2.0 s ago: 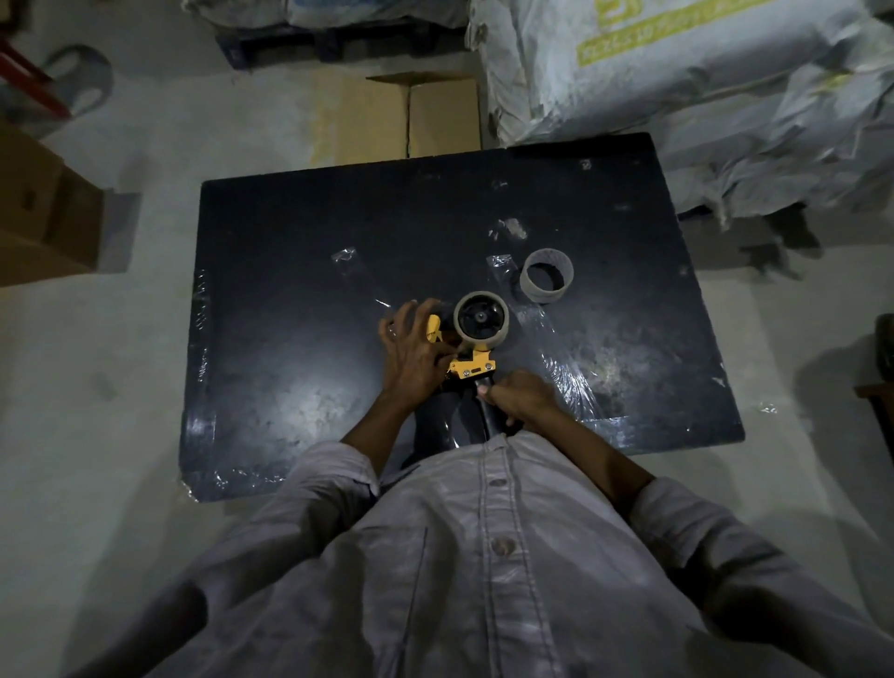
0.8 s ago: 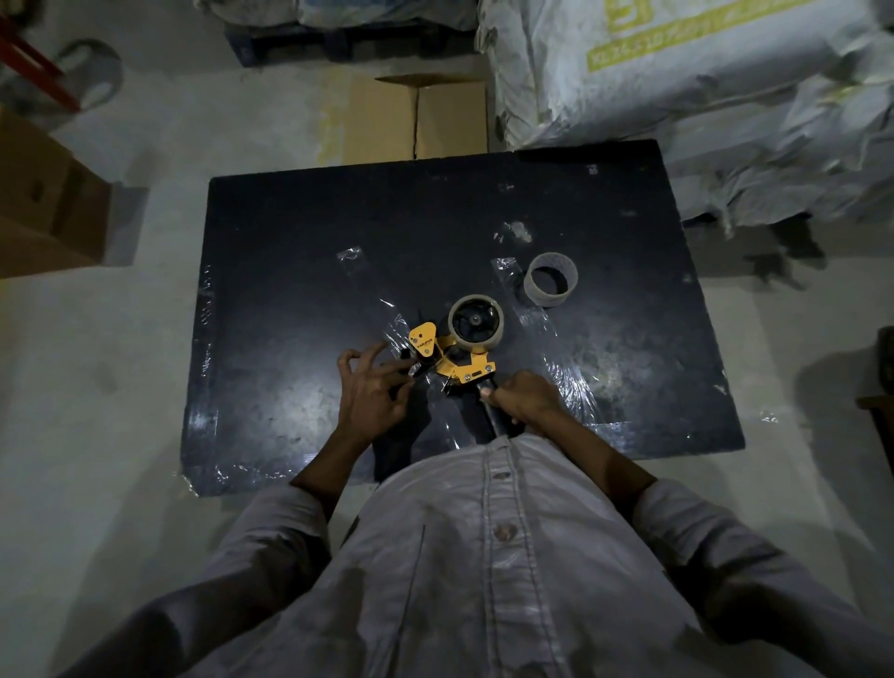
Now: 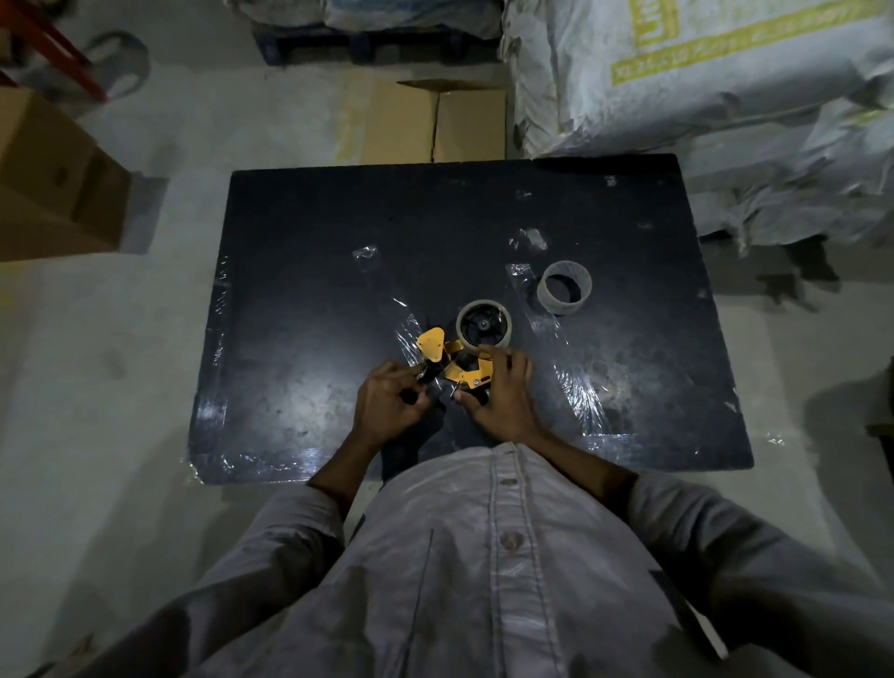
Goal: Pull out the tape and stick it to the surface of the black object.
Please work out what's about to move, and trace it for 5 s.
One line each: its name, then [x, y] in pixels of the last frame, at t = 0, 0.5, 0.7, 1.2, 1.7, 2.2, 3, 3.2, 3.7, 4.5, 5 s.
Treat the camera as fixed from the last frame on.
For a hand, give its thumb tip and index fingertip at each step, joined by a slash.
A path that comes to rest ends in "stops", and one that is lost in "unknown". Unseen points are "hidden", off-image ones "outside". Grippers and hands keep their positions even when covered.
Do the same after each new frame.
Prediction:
yellow tape dispenser with clear tape roll: [468, 354] [465, 356] [458, 356] [457, 362] [466, 367] [466, 368] [469, 278] [487, 276] [503, 297] [503, 297] [536, 323]
left hand: [429, 384]/[420, 389] [422, 396]/[418, 394] [413, 392]/[413, 391] [411, 395]/[413, 388] [393, 396]/[400, 386] [424, 387]/[438, 399] [390, 274]/[408, 284] [408, 271]/[417, 292] [426, 297]/[430, 311] [423, 300]/[419, 304] [363, 247]/[357, 256]
right hand: [453, 384]/[484, 350] [448, 405]/[426, 328] [451, 397]/[424, 327] [435, 387]/[419, 347] [493, 376]/[516, 393] [473, 379]/[473, 415] [492, 280]/[459, 338] [503, 287]/[476, 341] [521, 307]/[494, 357] [524, 307]/[505, 358] [557, 346]/[543, 383]

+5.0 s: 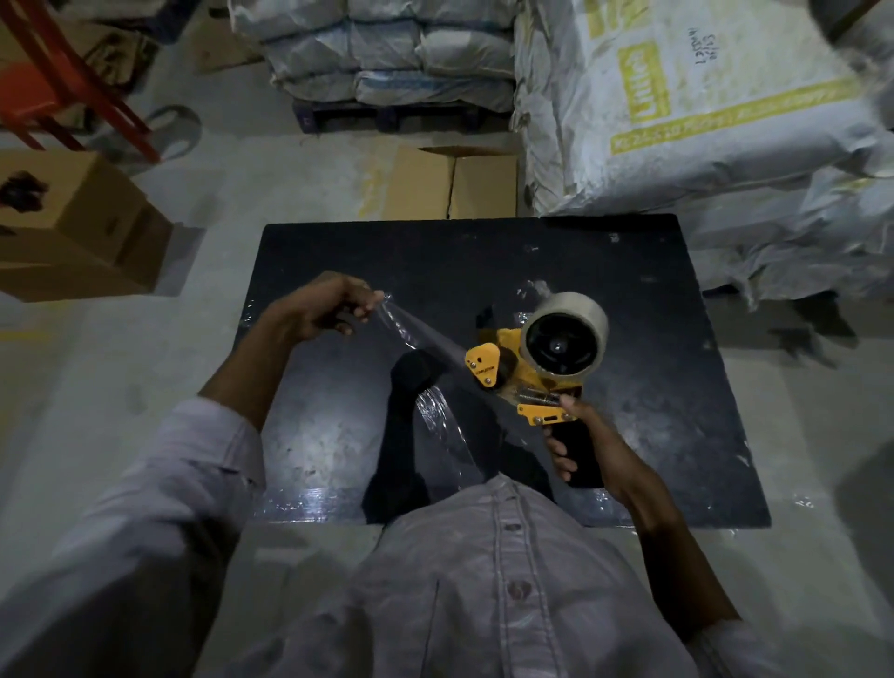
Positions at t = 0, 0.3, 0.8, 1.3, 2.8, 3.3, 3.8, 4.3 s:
yellow tape dispenser with clear tape roll: [539, 369] [523, 382] [484, 380] [483, 362] [478, 360] [479, 360] [480, 365] [507, 404]
left hand: [378, 295]/[372, 303] [403, 295]/[387, 301] [420, 286]/[409, 285] [423, 286]/[412, 285] [426, 351]/[432, 302] [426, 388]/[438, 339] [426, 385]/[438, 338] [434, 426]/[459, 365]
right hand: [559, 392]/[547, 429] [525, 411]/[538, 445] [491, 414]/[512, 433] [491, 394]/[508, 411] [484, 391]/[495, 411] [488, 380]/[498, 413] [493, 386]/[497, 419] [525, 429]/[523, 455]

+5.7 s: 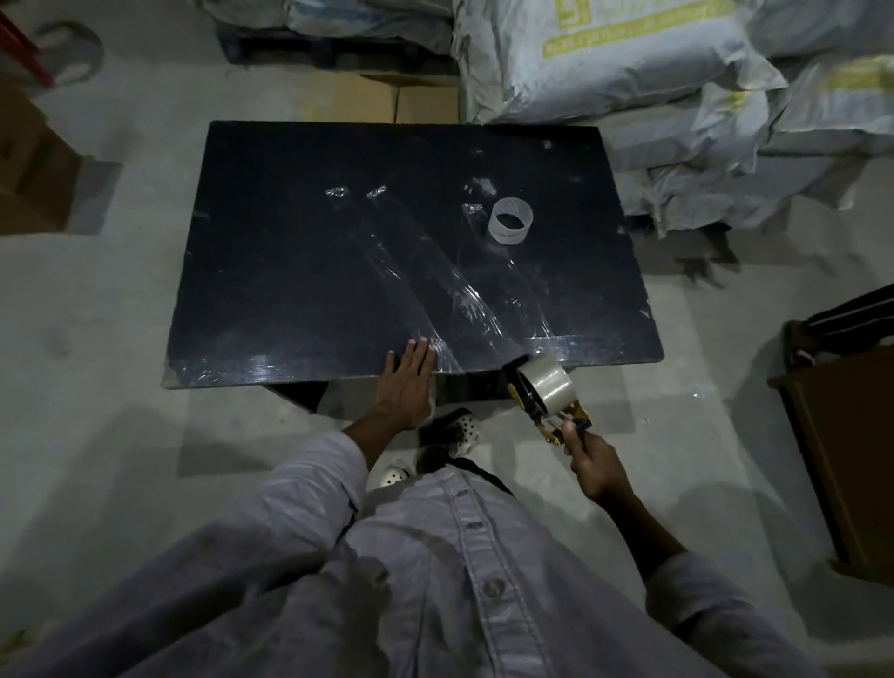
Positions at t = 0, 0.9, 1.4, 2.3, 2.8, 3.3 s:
yellow tape dispenser with clear tape roll: [546, 394] [554, 415] [584, 419] [519, 289] [478, 258] [462, 269]
left hand: [426, 385]/[428, 341] [425, 402]/[431, 353] [438, 398]/[438, 349] [419, 325]/[396, 288] [406, 303]/[380, 272] [408, 309]/[377, 281]
right hand: [567, 417]/[571, 453] [566, 434]/[550, 476] [595, 443]/[569, 480] [529, 312]/[544, 330] [492, 280]/[519, 278] [478, 288]/[503, 294]

